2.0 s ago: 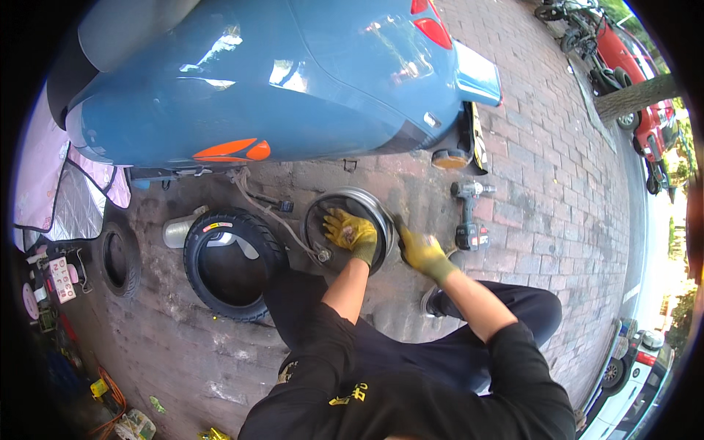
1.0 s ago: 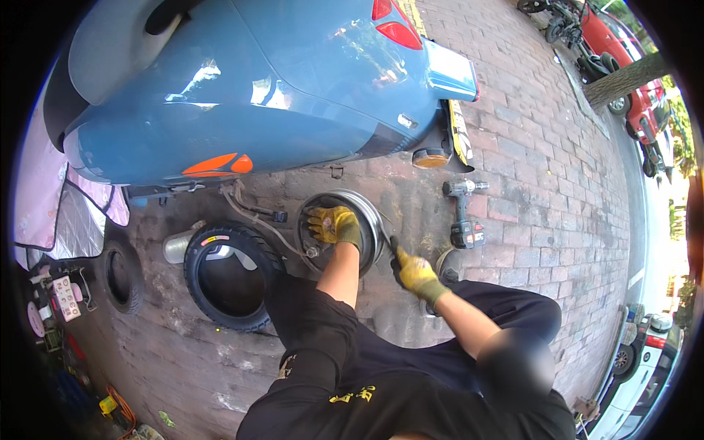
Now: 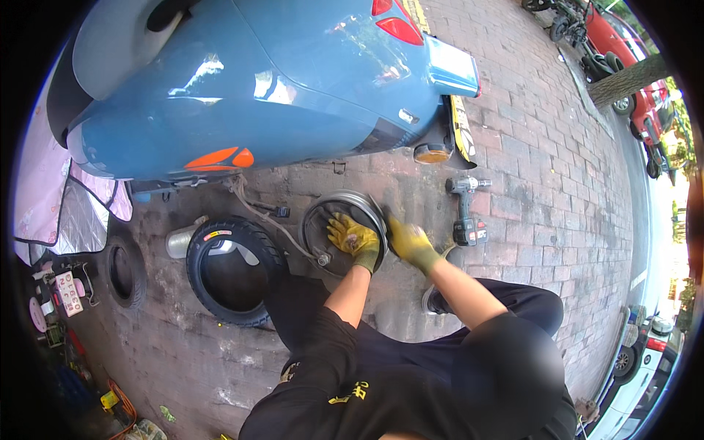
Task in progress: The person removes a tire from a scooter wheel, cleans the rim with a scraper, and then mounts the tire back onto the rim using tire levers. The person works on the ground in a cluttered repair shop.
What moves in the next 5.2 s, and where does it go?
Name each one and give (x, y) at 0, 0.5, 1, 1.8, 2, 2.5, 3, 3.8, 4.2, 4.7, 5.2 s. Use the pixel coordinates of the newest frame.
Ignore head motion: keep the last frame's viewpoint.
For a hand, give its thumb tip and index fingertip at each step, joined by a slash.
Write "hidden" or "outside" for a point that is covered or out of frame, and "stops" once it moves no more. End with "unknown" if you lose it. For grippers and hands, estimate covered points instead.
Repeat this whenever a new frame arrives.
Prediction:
red-handled wire scraper brush: (387, 218) (383, 217) (397, 239) (392, 227) (362, 194) (391, 222) (372, 194) (381, 215) (393, 241) (384, 217) (392, 225)
left hand: (356, 220)/(336, 211) (354, 222)/(333, 213) (342, 216)/(325, 214) (360, 226)/(337, 216) (367, 226)/(342, 212) (371, 233)/(348, 220) (371, 228)/(349, 214) (346, 216)/(326, 212) (338, 213)/(320, 208) (333, 206)/(318, 207) (359, 220)/(338, 207)
right hand: (392, 233)/(388, 216) (391, 239)/(390, 221) (398, 252)/(399, 227) (394, 236)/(388, 216) (380, 212)/(372, 191) (396, 230)/(389, 209) (388, 220)/(382, 196) (389, 236)/(389, 209) (392, 253)/(390, 227) (394, 234)/(390, 214) (395, 237)/(392, 215)

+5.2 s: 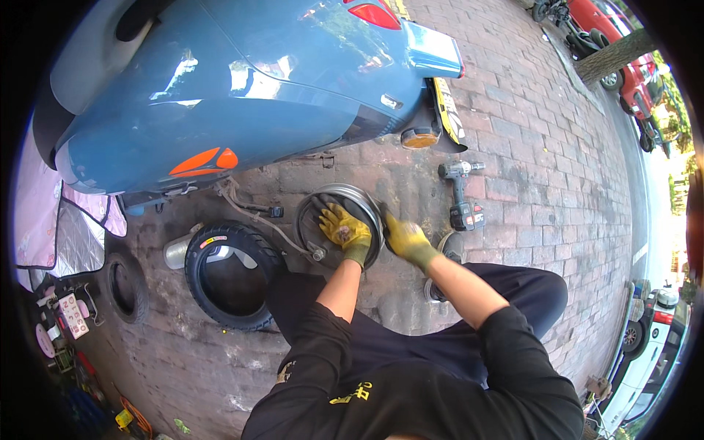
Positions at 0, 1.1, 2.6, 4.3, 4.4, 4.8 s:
red-handled wire scraper brush: (383, 214) (366, 193) (362, 187) (395, 268) stops
left hand: (349, 213)/(327, 202) (324, 207)/(307, 205) (362, 235)/(355, 214) (365, 235)/(342, 221) stops
right hand: (386, 227)/(382, 205) (378, 222)/(374, 203) (377, 209)/(369, 192) (363, 224)/(350, 197) (357, 221)/(343, 195) (303, 207)/(296, 203)

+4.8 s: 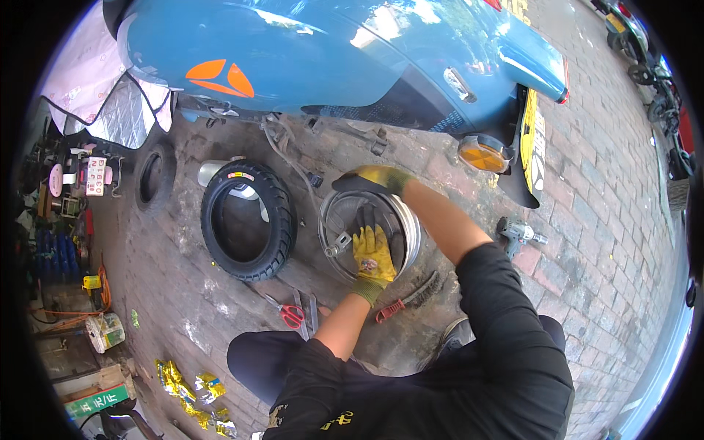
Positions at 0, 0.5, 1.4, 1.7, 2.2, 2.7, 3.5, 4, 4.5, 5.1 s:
silver scooter wheel rim with hub motor: (368, 233) (370, 231) (376, 232) (365, 236) (368, 233) (366, 232) (367, 237) (366, 234) (383, 231) (370, 237)
left hand: (387, 251)/(375, 227) (365, 280)/(376, 267) (400, 258)/(395, 236) (395, 255)/(384, 228) (389, 241)/(372, 211) (399, 247)/(378, 220) (378, 277)/(388, 264) (396, 241)/(375, 213) (403, 249)/(395, 226) (403, 278)/(396, 247)
right hand: (341, 189)/(339, 183) (423, 276)/(419, 247) (353, 162)/(362, 162) (374, 197)/(372, 178) (407, 282)/(417, 245) (398, 229)/(395, 198) (378, 185)/(376, 168) (411, 250)/(411, 222) (356, 164)/(361, 154) (390, 202)/(405, 187)

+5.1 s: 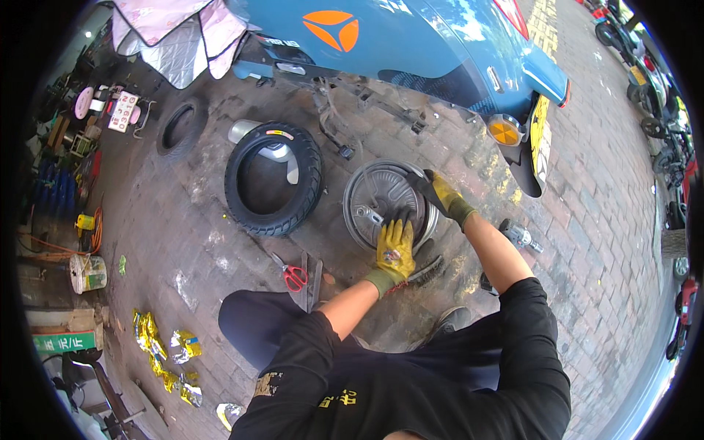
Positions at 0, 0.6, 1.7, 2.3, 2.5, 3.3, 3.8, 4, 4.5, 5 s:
silver scooter wheel rim with hub motor: (389, 208) (319, 208) (356, 217) (363, 215) (376, 217) stops
new black tire with colored label: (274, 178) (274, 178) (274, 178) (264, 180) (266, 181) (277, 202) (383, 227) (382, 224) (381, 221) (372, 218)
left hand: (411, 254)/(410, 223) (316, 239)/(294, 210) (323, 218)/(322, 198) (298, 206)/(288, 181) (302, 219)/(293, 193) (323, 269)/(293, 227) (381, 296)/(386, 269) (386, 294)/(394, 262) (403, 284)/(409, 258) (298, 212)/(283, 206)
right hand: (413, 180)/(425, 174) (383, 194)/(382, 173) (409, 213)/(413, 214) (415, 215)/(422, 215) (439, 216)/(447, 202) (425, 155)/(406, 158) (444, 178)/(427, 170) (443, 180)/(430, 170) (439, 178)/(429, 164) (423, 185)/(415, 164)

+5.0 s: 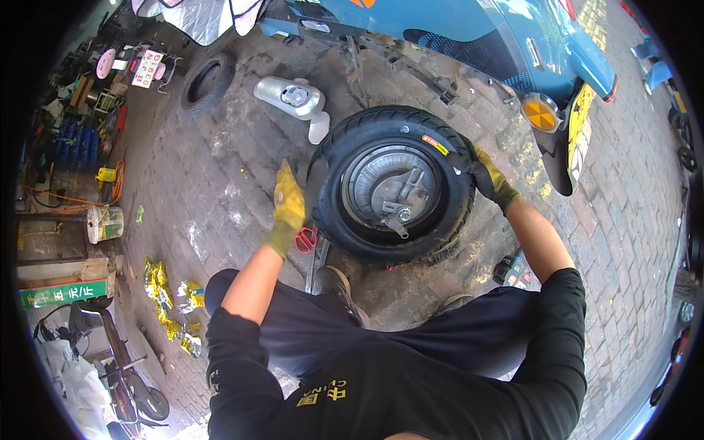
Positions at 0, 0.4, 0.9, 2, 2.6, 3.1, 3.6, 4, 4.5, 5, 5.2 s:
new black tire with colored label: (392, 185) (401, 180) (406, 174) (394, 173) (392, 180) (394, 180) (389, 176) (391, 180) (405, 181) (396, 188) (397, 185)
left hand: (317, 169)/(303, 162) (334, 166)/(334, 166) (330, 180)/(323, 174) (338, 172)/(328, 163) (333, 195)/(323, 198) (319, 195)/(329, 208) (326, 202)/(331, 208) (327, 204)/(340, 208) (319, 199)/(333, 207) (323, 212)/(339, 216) (320, 207)/(337, 214)
right hand: (453, 159)/(448, 136) (465, 152)/(463, 136) (463, 145)/(459, 135) (465, 157)/(466, 144) (440, 131)/(436, 115) (455, 141)/(455, 129) (459, 142)/(457, 134) (460, 145)/(460, 133) (480, 144)/(470, 156) (483, 154)/(465, 160) (481, 148)/(465, 159)

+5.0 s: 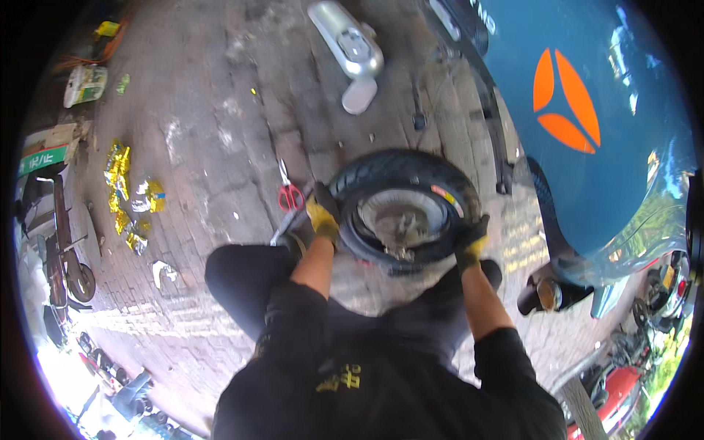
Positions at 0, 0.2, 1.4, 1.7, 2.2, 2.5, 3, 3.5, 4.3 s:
new black tire with colored label: (401, 210) (404, 209) (403, 240) (403, 240) (403, 240) (403, 240) (403, 226) (405, 210) (414, 209)
flat steel tire lever: (284, 225) (284, 225) (312, 207) (311, 202) (345, 237) (400, 280) (406, 240) (387, 225) (394, 240)
dark steel tire lever: (301, 230) (301, 230) (316, 207) (319, 207) (297, 269) (298, 238) (302, 250) (298, 237) (337, 204)
left hand: (318, 182)/(331, 189) (319, 177)/(330, 185) (334, 208)/(333, 188) (316, 197)/(313, 185) (331, 176)/(335, 181) (321, 176)/(324, 160) (347, 206)/(353, 187) (344, 200)/(349, 188) (342, 182)/(351, 166)
right hand: (488, 216)/(469, 207) (490, 211)/(469, 204) (344, 275)/(347, 278) (380, 263)/(367, 268) (375, 248)/(379, 221) (430, 258)/(435, 236) (412, 220)/(414, 217) (394, 206)/(395, 199) (398, 250)/(404, 247)

